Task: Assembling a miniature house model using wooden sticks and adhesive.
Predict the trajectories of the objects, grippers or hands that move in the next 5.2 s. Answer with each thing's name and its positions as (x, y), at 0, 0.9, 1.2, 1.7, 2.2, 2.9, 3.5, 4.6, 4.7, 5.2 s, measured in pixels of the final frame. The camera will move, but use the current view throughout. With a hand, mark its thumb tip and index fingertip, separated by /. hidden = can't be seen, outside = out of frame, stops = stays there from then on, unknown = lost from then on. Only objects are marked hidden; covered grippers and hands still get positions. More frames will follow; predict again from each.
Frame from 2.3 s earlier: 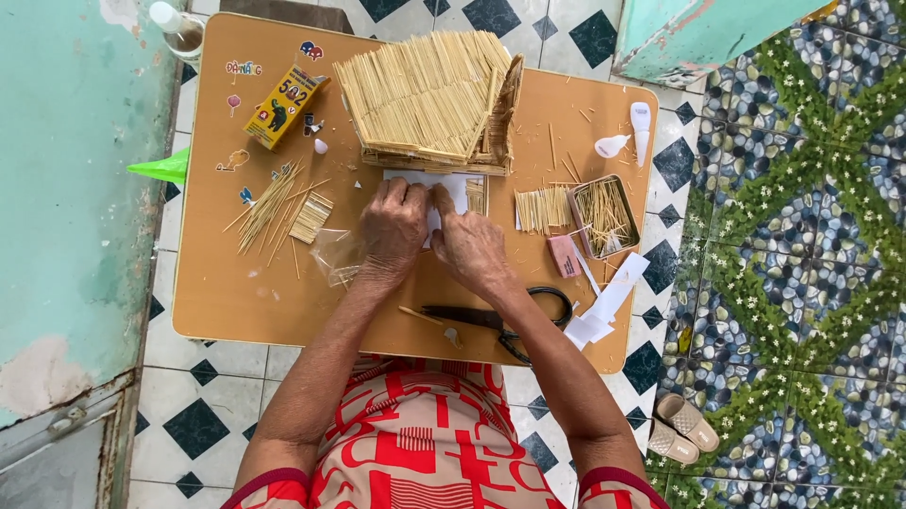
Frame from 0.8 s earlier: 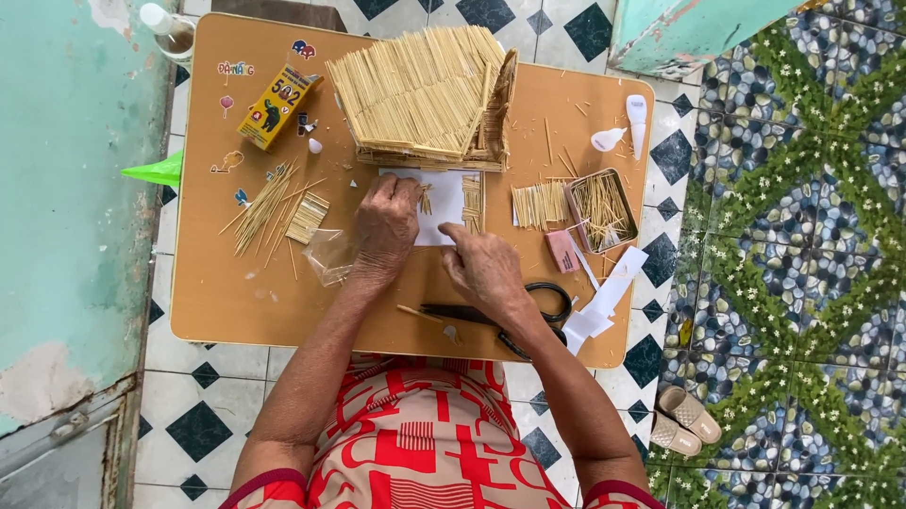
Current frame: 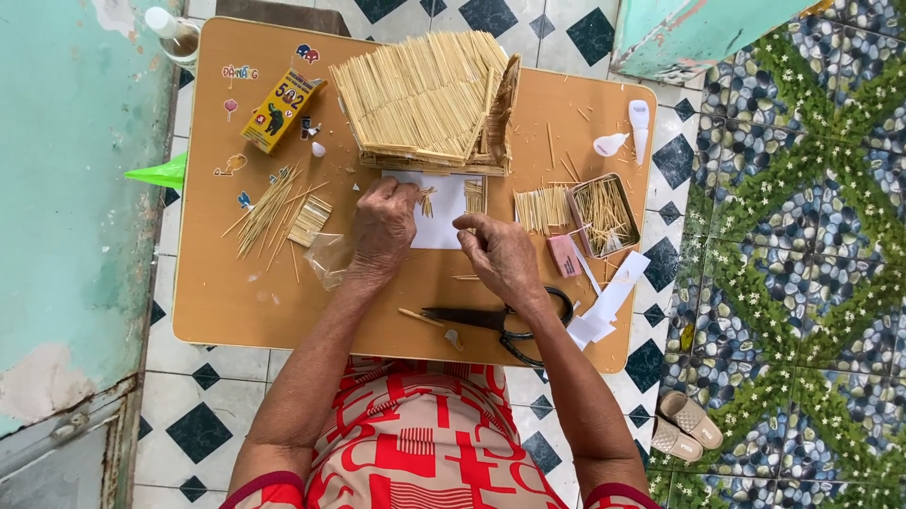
short wooden stick piece: (428, 191) (417, 191) (420, 190) (419, 195) (417, 196) (445, 208) (458, 210) hidden hidden hidden
left hand: (418, 194)/(413, 199) (408, 186)/(410, 185) (410, 188)/(413, 186) (407, 191)/(409, 191) (406, 192)/(406, 192) (443, 205)/(446, 211) (455, 213)/(454, 218) (447, 182)/(448, 193) (445, 184)/(448, 194) (448, 184)/(446, 186)
right hand: (462, 233)/(454, 227) (430, 233)/(428, 197) (436, 222)/(432, 185) (441, 246)/(437, 211) (434, 232)/(430, 197) (452, 197)/(449, 204) (465, 204)/(467, 212) (503, 229)/(501, 228) stops

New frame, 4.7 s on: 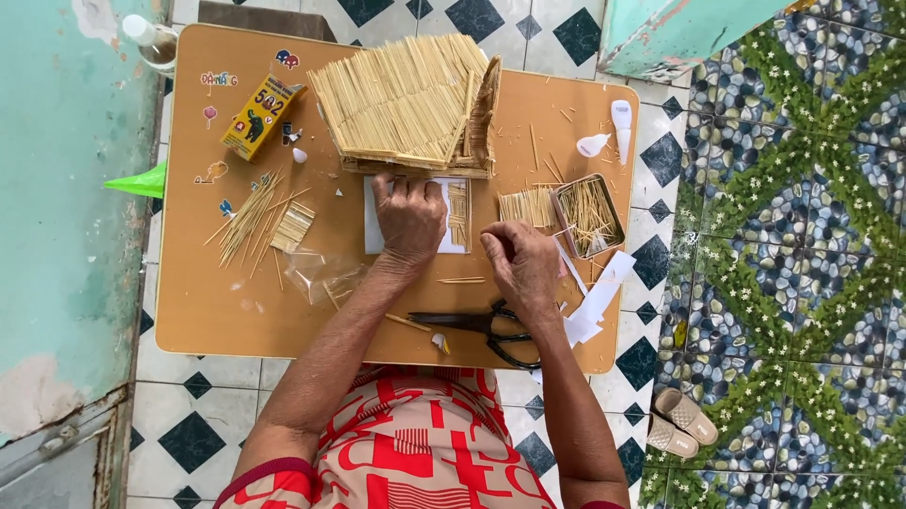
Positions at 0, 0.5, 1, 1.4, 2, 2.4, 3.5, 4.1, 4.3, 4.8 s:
thin wooden toothpick: (462, 280) (462, 280) (462, 280) (462, 280) (462, 280) (458, 280) (454, 281) (456, 275) (460, 271) (466, 219)
left hand: (429, 188)/(432, 198) (432, 187)/(430, 190) (432, 196)/(433, 197) (418, 209)/(422, 196) (426, 215)/(432, 210) (423, 211)/(430, 204) (433, 261)/(437, 259) (447, 277)/(441, 282) (449, 270)/(449, 274) (424, 222)/(427, 210)
right hand: (486, 233)/(484, 232) (487, 235)/(483, 235) (489, 236)/(484, 237) (486, 240)/(480, 240) (471, 282)/(474, 277) (468, 279)/(477, 280) (473, 276)/(476, 276) (471, 282)/(470, 279) (472, 272)/(473, 276) (471, 217)/(470, 213)

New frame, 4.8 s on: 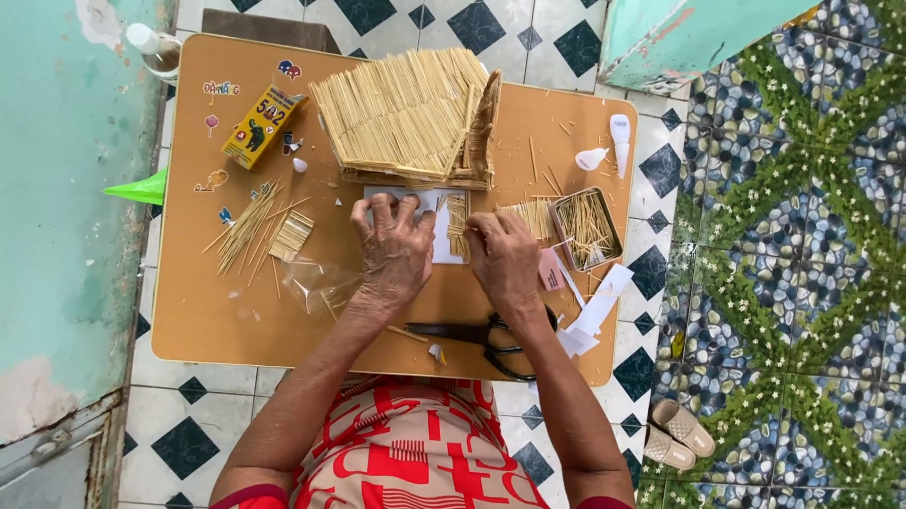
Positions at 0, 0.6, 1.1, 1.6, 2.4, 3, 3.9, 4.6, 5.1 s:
thin wooden toothpick: (464, 232) (449, 214) (451, 215) (452, 217) (453, 211) (453, 208) (450, 209) (454, 208) (454, 226)
left hand: (423, 234)/(426, 222) (424, 234)/(427, 219) (426, 231)/(428, 220) (430, 234)/(433, 217) (430, 233)/(436, 203) (432, 236)/(438, 206) (430, 237)/(437, 203) (431, 238)/(440, 205) (427, 238)/(434, 210)

